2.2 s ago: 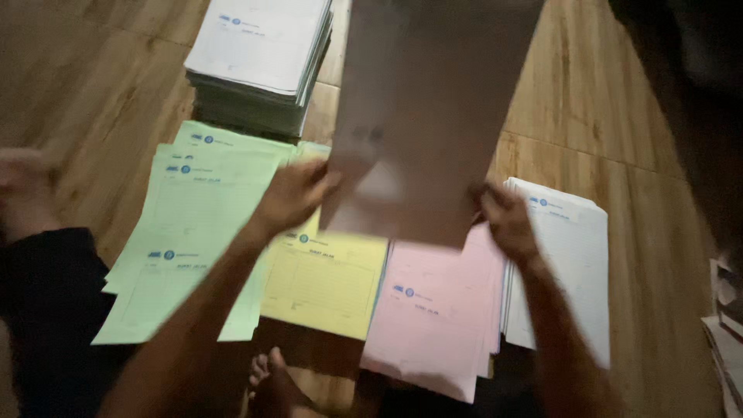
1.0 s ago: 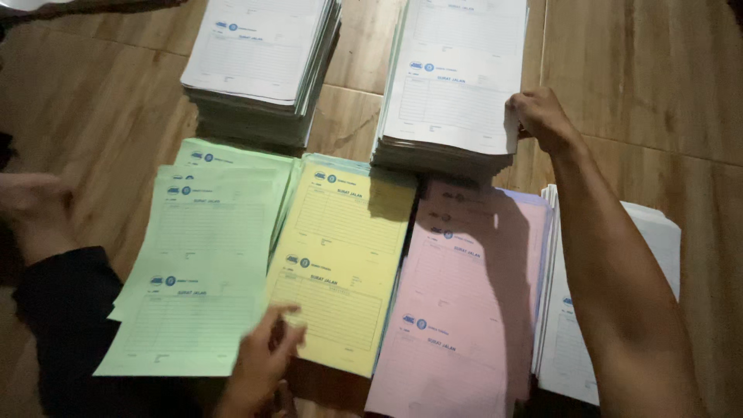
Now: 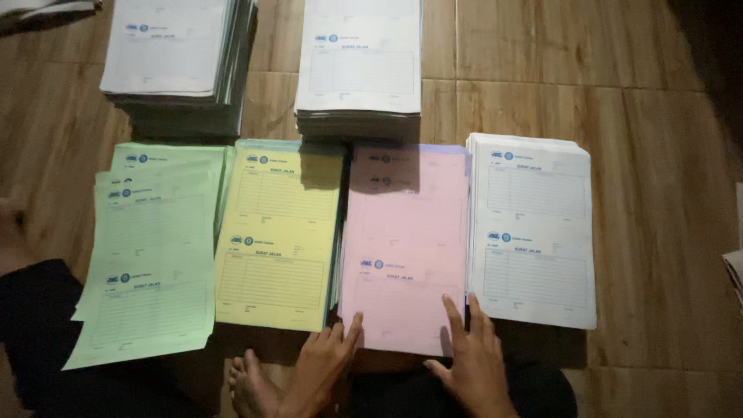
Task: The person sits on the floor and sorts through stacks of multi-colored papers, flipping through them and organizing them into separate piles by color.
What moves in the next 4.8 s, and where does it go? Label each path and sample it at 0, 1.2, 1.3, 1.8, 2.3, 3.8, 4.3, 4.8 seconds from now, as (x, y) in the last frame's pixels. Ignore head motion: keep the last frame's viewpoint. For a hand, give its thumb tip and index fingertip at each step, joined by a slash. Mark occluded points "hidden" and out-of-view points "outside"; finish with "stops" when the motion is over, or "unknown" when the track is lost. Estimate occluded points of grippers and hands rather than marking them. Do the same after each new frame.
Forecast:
green form sheets: (151, 265) (151, 265) (151, 265) (151, 265) (149, 256) (148, 246) (147, 245) (149, 238)
left hand: (353, 354)/(360, 321) (378, 251)/(361, 216) (389, 304)/(373, 256) (354, 304)/(369, 280) (180, 315)/(135, 304) (155, 329)/(136, 312) (175, 319)/(152, 314) (315, 399)/(313, 390)
right hand: (431, 371)/(450, 303) (439, 343)/(449, 303) (438, 343)/(448, 303) (437, 340)/(447, 304) (446, 345)/(463, 305) (457, 335)/(476, 306) (460, 329)/(471, 313) outside/(346, 375)

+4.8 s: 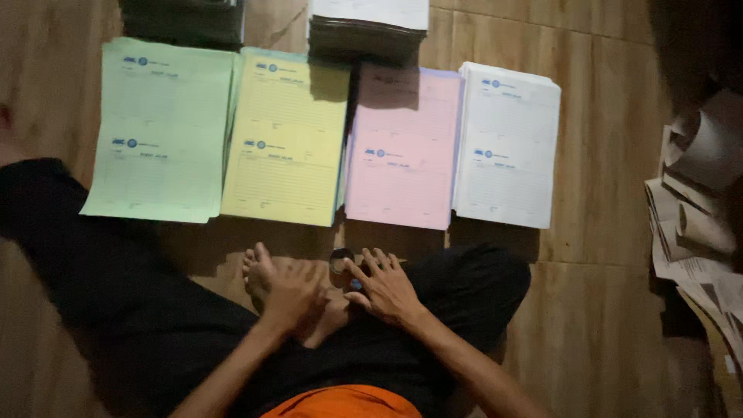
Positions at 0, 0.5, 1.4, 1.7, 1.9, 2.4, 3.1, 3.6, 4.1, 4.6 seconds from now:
collated set of forms: (506, 146) (506, 146) (506, 146) (506, 146) (506, 146) (505, 150) (402, 150) (392, 159) (292, 96) (289, 137)
pink form sheets: (404, 149) (404, 149) (404, 149) (404, 149) (404, 149) (391, 154) (322, 151) stops
left hand: (321, 284)/(318, 277) (344, 297)/(343, 264) (340, 253)/(330, 254) (376, 233)/(378, 228) (382, 222)/(387, 211) (387, 214)/(383, 219) (366, 231)/(365, 235) (322, 228)/(317, 197) (262, 220)/(262, 216) (264, 210)/(266, 214)
right hand: (349, 302)/(346, 266) (341, 304)/(341, 270) (452, 238)/(447, 246) (510, 226)/(519, 204) (505, 227)/(502, 203) (515, 222)/(525, 225) (407, 220)/(384, 215) (405, 226)/(400, 224) (294, 165)/(237, 141) (296, 214)/(304, 214)

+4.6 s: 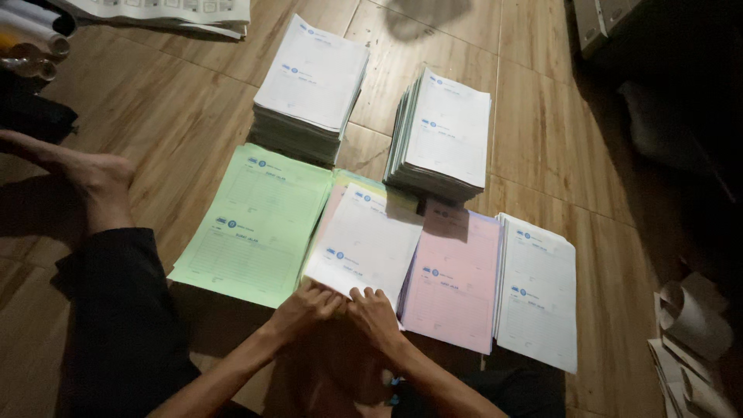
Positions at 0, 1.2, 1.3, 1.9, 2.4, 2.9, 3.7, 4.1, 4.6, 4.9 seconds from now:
collated set of forms: (366, 244) (317, 179) (280, 189) (262, 223) (450, 237) (581, 254) (538, 288) (524, 254) (465, 273) (459, 280)
left hand: (333, 304)/(334, 309) (220, 298)/(217, 299) (219, 306)/(215, 308) (235, 270)/(239, 260) (497, 369)/(498, 360) (533, 358)/(526, 349) (471, 332)/(478, 308) (429, 330)/(425, 334) (440, 313)/(443, 309) (397, 301)/(394, 277)
right hand: (350, 313)/(356, 314) (325, 204)/(279, 185) (267, 250)/(253, 242) (253, 265)/(261, 268) (510, 254)/(506, 229) (585, 303)/(588, 295) (546, 342)/(545, 338) (512, 291)/(509, 262) (456, 345)/(470, 341) (469, 331)/(471, 319)

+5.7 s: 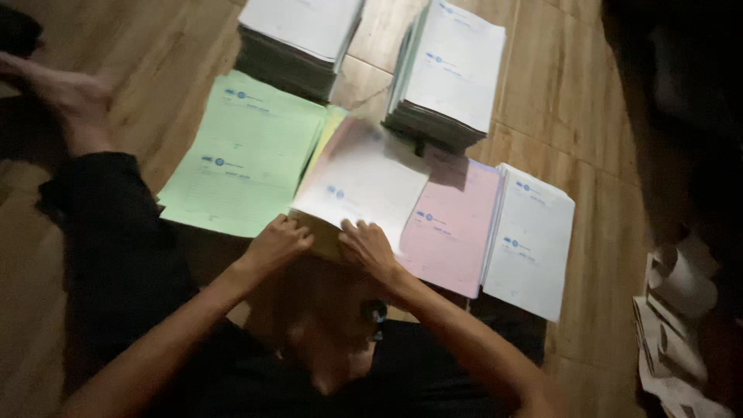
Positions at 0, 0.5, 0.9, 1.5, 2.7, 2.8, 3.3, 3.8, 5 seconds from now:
collated set of forms: (362, 192) (359, 183) (324, 122) (245, 162) (661, 203) (632, 199) (548, 241) (546, 246) (493, 204)
left hand: (306, 246)/(311, 244) (239, 240)/(242, 201) (204, 231)/(203, 233) (191, 225)/(190, 227) (523, 308)/(518, 301) (524, 309)/(519, 302) (518, 302)/(515, 302) (514, 311)/(506, 302) (416, 274)/(415, 281)
right hand: (342, 250)/(344, 244) (357, 230)/(360, 230) (338, 119)/(306, 62) (224, 225)/(241, 220) (650, 228)/(666, 188) (604, 247)/(588, 231) (535, 323)/(543, 310) (540, 318)/(540, 320) (478, 257)/(460, 240)

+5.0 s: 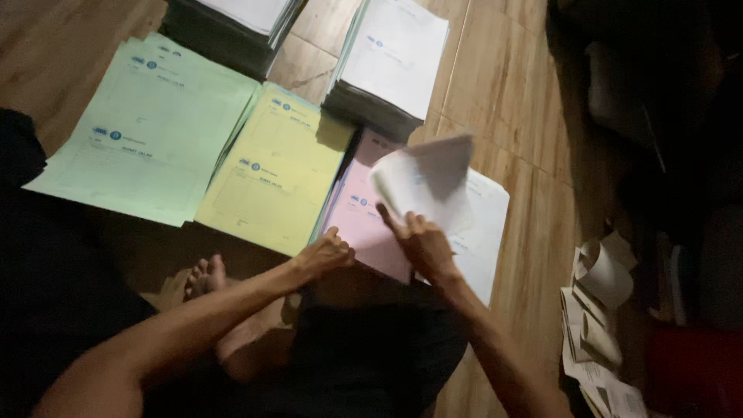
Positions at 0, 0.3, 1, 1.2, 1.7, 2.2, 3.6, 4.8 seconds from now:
collated set of forms: (425, 186) (400, 204) (383, 175) (323, 151) (296, 162) (295, 152) (134, 83) (481, 224)
left hand: (348, 256)/(346, 262) (351, 247)/(359, 248) (238, 230)/(236, 229) (236, 234)/(245, 231) (230, 222)/(244, 224) (139, 208)/(153, 182) (196, 199)/(206, 180) (443, 295)/(436, 296)
right hand: (410, 239)/(392, 221) (381, 276)/(397, 279) (369, 203)/(368, 203) (296, 189)/(276, 160) (274, 224)/(276, 220) (293, 192)/(295, 191) (192, 137)/(203, 141) (465, 281)/(467, 283)

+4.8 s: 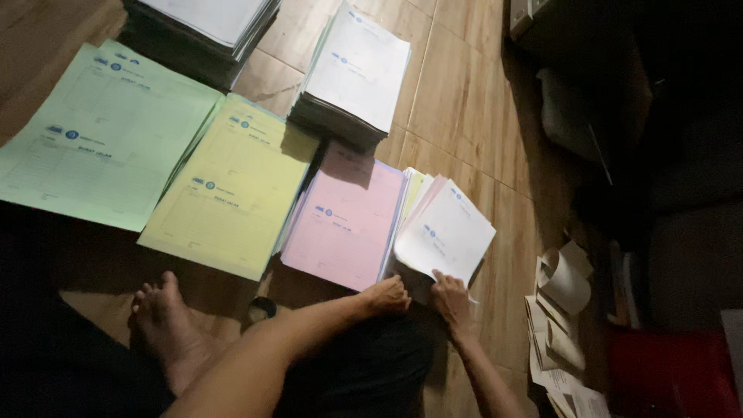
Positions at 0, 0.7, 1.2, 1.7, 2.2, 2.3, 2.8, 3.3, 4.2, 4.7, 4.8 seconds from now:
collated set of forms: (445, 232) (443, 247) (439, 244) (466, 227) (363, 200) (355, 213) (365, 219) (359, 211) (316, 174) (259, 190) (256, 187)
left hand: (410, 304)/(404, 305) (420, 278)/(416, 285) (424, 272)/(421, 275) (320, 269)/(323, 260) (316, 266)/(312, 277) (316, 271)/(312, 282) (315, 258)/(312, 262) (307, 256)/(306, 259) (182, 253)/(180, 255) (192, 245)/(191, 242) (167, 234)/(171, 211)
right hand: (432, 290)/(434, 292) (429, 318)/(439, 311) (433, 311)/(446, 305) (468, 239)/(472, 244) (361, 240)/(360, 241) (359, 250)/(359, 250) (361, 251)/(361, 248) (367, 273)/(370, 276) (318, 211)/(307, 195) (244, 269)/(248, 265) (247, 249)/(253, 249)

